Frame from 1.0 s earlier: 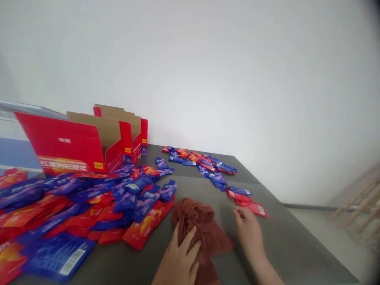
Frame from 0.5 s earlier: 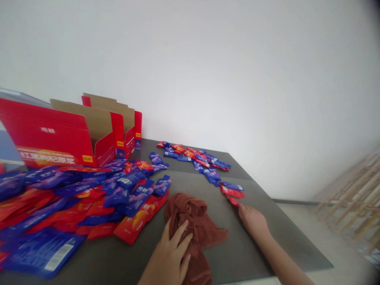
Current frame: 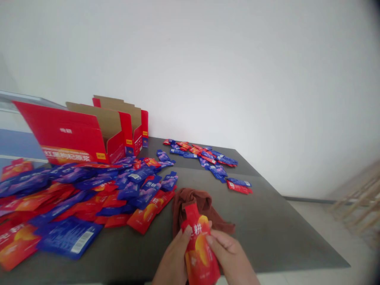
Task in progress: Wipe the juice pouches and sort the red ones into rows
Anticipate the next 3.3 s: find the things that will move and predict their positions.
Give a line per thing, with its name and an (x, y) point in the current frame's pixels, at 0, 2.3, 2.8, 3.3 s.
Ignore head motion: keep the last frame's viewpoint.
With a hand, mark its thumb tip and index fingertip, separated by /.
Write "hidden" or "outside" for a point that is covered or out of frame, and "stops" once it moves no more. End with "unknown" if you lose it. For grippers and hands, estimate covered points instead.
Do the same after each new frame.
brown cloth: (199, 209) hidden (198, 233) (198, 236)
red juice pouch: (199, 245) (136, 174) (151, 181) (151, 181)
red juice pouch: (239, 188) (239, 188) (239, 188) (225, 210)
left hand: (188, 228)/(199, 221) (135, 181)/(141, 175) (198, 263)/(208, 236) (199, 260)/(207, 233)

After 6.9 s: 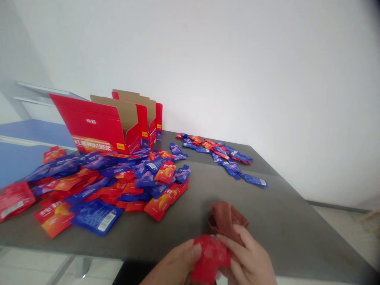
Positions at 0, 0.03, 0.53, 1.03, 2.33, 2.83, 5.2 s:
brown cloth: (227, 226) (227, 226) (241, 235) (237, 224) (221, 225) (221, 226) hidden
red juice pouch: (210, 257) (210, 247) (203, 231) (192, 221) (147, 170) stops
blue juice pouch: (255, 180) (255, 180) (255, 180) (255, 180) (248, 178) (247, 186) hidden
left hand: (199, 249)/(207, 260) (196, 242)/(205, 259) (206, 254)/(210, 273) (176, 219)/(184, 220) (202, 249)/(212, 226) (209, 244)/(215, 221) unknown
right hand: (224, 253)/(215, 238) (225, 250)/(216, 238) (245, 241)/(235, 231) (225, 215)/(221, 212) (248, 182)/(249, 176) (251, 188)/(249, 188) unknown

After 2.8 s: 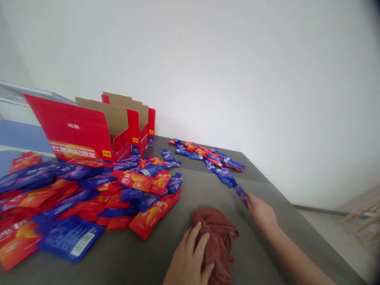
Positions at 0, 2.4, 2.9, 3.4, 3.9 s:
brown cloth: (215, 240) hidden (253, 255) (211, 247) (218, 205)
blue juice pouch: (241, 195) hidden hidden hidden (193, 211)

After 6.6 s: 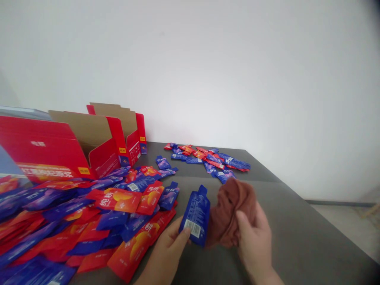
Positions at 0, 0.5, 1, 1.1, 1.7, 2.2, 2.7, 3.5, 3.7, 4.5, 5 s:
brown cloth: (232, 212) (224, 207) (242, 216) (223, 228) (211, 231) (212, 233) (213, 235) (223, 229) (221, 230) (224, 227) (189, 215)
blue juice pouch: (197, 216) (209, 238) (200, 230) (200, 238) (148, 199) (130, 197) stops
blue juice pouch: (229, 184) (229, 184) (229, 184) (229, 184) (229, 184) (229, 184) (229, 184) (221, 181) (231, 175) (185, 211) (179, 190)
left hand: (195, 228)/(200, 223) (195, 247)/(204, 231) (190, 237)/(197, 223) (195, 240)/(204, 232) (144, 219)/(151, 219) (130, 211)/(127, 216) (193, 254)/(202, 224) (213, 260)/(221, 227) (196, 219)/(196, 197) (177, 195)/(193, 193) (179, 205)/(191, 202)
right hand: (227, 214)/(230, 196) (229, 193)/(225, 188) (258, 206)/(248, 190) (231, 221)/(224, 203) (212, 202)/(208, 197) (210, 204)/(206, 199) (212, 205)/(206, 201) (228, 194)/(230, 192) (240, 183)/(236, 180) (208, 252)/(199, 219) (196, 240)/(180, 218)

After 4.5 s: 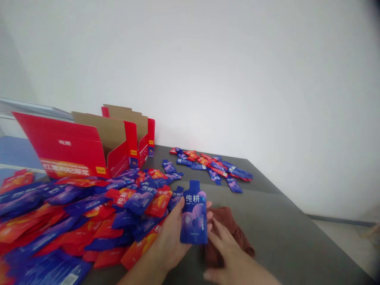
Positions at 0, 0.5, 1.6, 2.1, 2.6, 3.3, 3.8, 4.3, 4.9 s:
brown cloth: (229, 234) (198, 219) (216, 229) (192, 249) (214, 247) (215, 252) (221, 238) (223, 237) (217, 245)
blue juice pouch: (194, 215) (188, 195) (184, 209) (174, 208) (183, 213) (109, 189) (115, 197) stops
left hand: (187, 199)/(202, 199) (188, 209)/(199, 206) (180, 196)/(186, 195) (178, 194)/(177, 211) (178, 199)/(179, 196) (118, 191)/(118, 182) (219, 258)/(219, 224) (226, 259)/(223, 231) (208, 216)/(207, 202)
right hand: (212, 257)/(204, 224) (204, 244)/(190, 221) (225, 225)/(215, 208) (201, 274)/(190, 279) (222, 250)/(205, 238) (218, 234)/(203, 221) (218, 208)/(211, 205) (230, 192)/(233, 186) (243, 205)/(239, 200)

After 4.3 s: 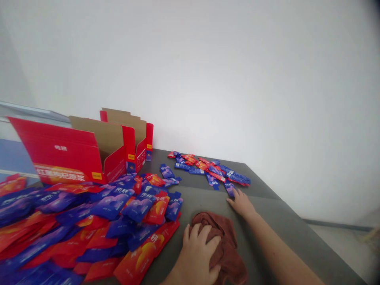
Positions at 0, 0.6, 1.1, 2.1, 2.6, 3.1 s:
brown cloth: (221, 245) (214, 256) (214, 256) (222, 231) (222, 248) (218, 232)
blue juice pouch: (230, 190) (228, 197) (191, 226) (195, 225) (169, 198) (147, 174)
left hand: (224, 269)/(222, 239) (206, 223)/(205, 209) (183, 202)/(193, 197) (187, 205)/(194, 205) unknown
right hand: (229, 198)/(231, 191) (241, 212)/(238, 206) (206, 264)/(202, 227) (219, 226)/(210, 211) (218, 229)/(211, 223) (223, 214)/(217, 208)

